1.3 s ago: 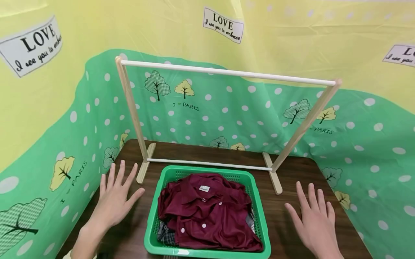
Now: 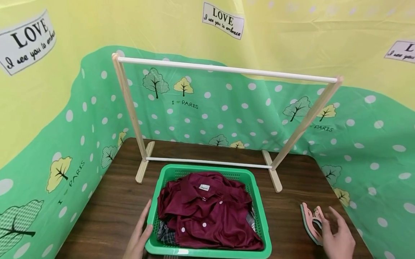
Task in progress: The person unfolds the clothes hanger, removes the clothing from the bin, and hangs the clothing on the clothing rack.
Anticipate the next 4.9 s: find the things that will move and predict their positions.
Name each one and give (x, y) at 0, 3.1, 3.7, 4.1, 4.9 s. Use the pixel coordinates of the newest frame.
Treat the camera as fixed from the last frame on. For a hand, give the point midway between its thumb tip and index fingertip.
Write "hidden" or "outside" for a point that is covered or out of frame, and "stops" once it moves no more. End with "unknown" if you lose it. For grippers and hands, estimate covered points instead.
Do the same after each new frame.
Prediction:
pink folding hanger: (315, 224) (297, 212) (276, 213) (254, 216) (227, 222)
left hand: (157, 210) (157, 209) (163, 211) (195, 225) (218, 223)
right hand: (336, 214) (314, 209) (294, 209) (273, 211) (247, 217)

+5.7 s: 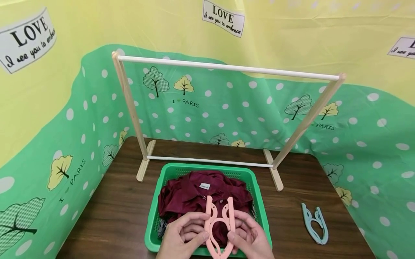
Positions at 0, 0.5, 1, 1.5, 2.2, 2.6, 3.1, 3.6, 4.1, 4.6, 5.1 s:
pink folding hanger: (220, 229) (220, 228) (221, 226) (223, 222) (221, 223) (223, 219) (225, 213) (220, 209) (219, 205) (213, 204) (216, 206)
left hand: (216, 225) (211, 221) (206, 215) (204, 216) (199, 202) (196, 204) (196, 209) (202, 218) (206, 222) (201, 219) (201, 219)
right hand: (237, 223) (242, 221) (249, 217) (253, 214) (252, 215) (255, 214) (260, 215) (253, 220) (249, 221) (257, 212) (254, 209)

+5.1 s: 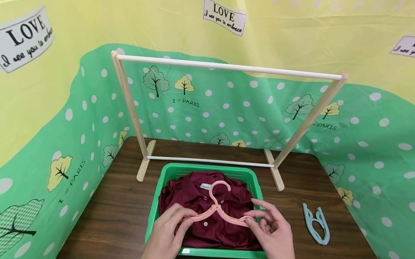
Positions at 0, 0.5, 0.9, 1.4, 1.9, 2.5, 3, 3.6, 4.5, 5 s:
pink folding hanger: (217, 207) (216, 207) (215, 207) (223, 218) (221, 215) (214, 206) (206, 198) (208, 198) (221, 210) (223, 213)
left hand: (202, 220) (201, 220) (201, 221) (205, 227) (204, 225) (197, 216) (189, 209) (192, 211) (201, 217) (198, 218)
right hand: (255, 210) (259, 210) (266, 207) (257, 205) (270, 203) (289, 207) (286, 218) (285, 215) (245, 217) (247, 221)

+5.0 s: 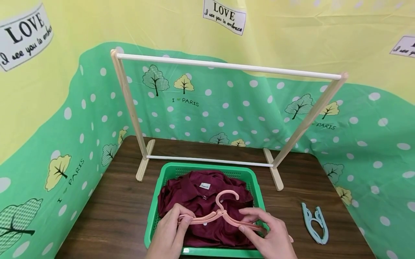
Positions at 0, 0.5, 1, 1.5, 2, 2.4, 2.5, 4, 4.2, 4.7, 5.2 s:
pink folding hanger: (222, 213) (231, 209) (233, 209) (238, 207) (249, 201) (253, 200) (258, 200) (279, 195) (276, 197) (254, 204) (230, 208)
left hand: (198, 217) (179, 205) (179, 203) (160, 204) (174, 201) (177, 199) (177, 196) (190, 192) (190, 194) (200, 205) (210, 214)
right hand: (246, 221) (254, 220) (256, 220) (261, 216) (270, 212) (274, 212) (279, 213) (300, 211) (298, 211) (278, 213) (255, 215)

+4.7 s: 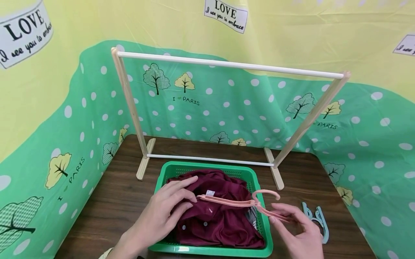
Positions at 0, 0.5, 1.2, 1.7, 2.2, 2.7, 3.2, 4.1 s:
pink folding hanger: (255, 204) (231, 208) (224, 207) (222, 209) (225, 207) (219, 206) (211, 197) (207, 191)
maroon button shirt: (210, 209) (207, 208) (202, 205) stops
left hand: (200, 205) (210, 213) (221, 216) (220, 213) (220, 213) (214, 205) (206, 199) (203, 193)
right hand: (278, 212) (256, 214) (246, 214) (248, 218) (250, 219) (253, 219) (295, 206) (249, 196)

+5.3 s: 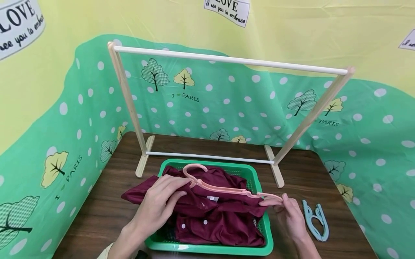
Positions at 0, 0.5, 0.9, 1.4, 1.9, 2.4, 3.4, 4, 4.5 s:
pink folding hanger: (196, 182) (191, 181) (190, 181) (191, 179) (190, 179) (194, 185) (191, 185) (187, 183) (191, 186)
right hand: (279, 200) (282, 206) (280, 204) (280, 203) (276, 205) (271, 205) (276, 198) stops

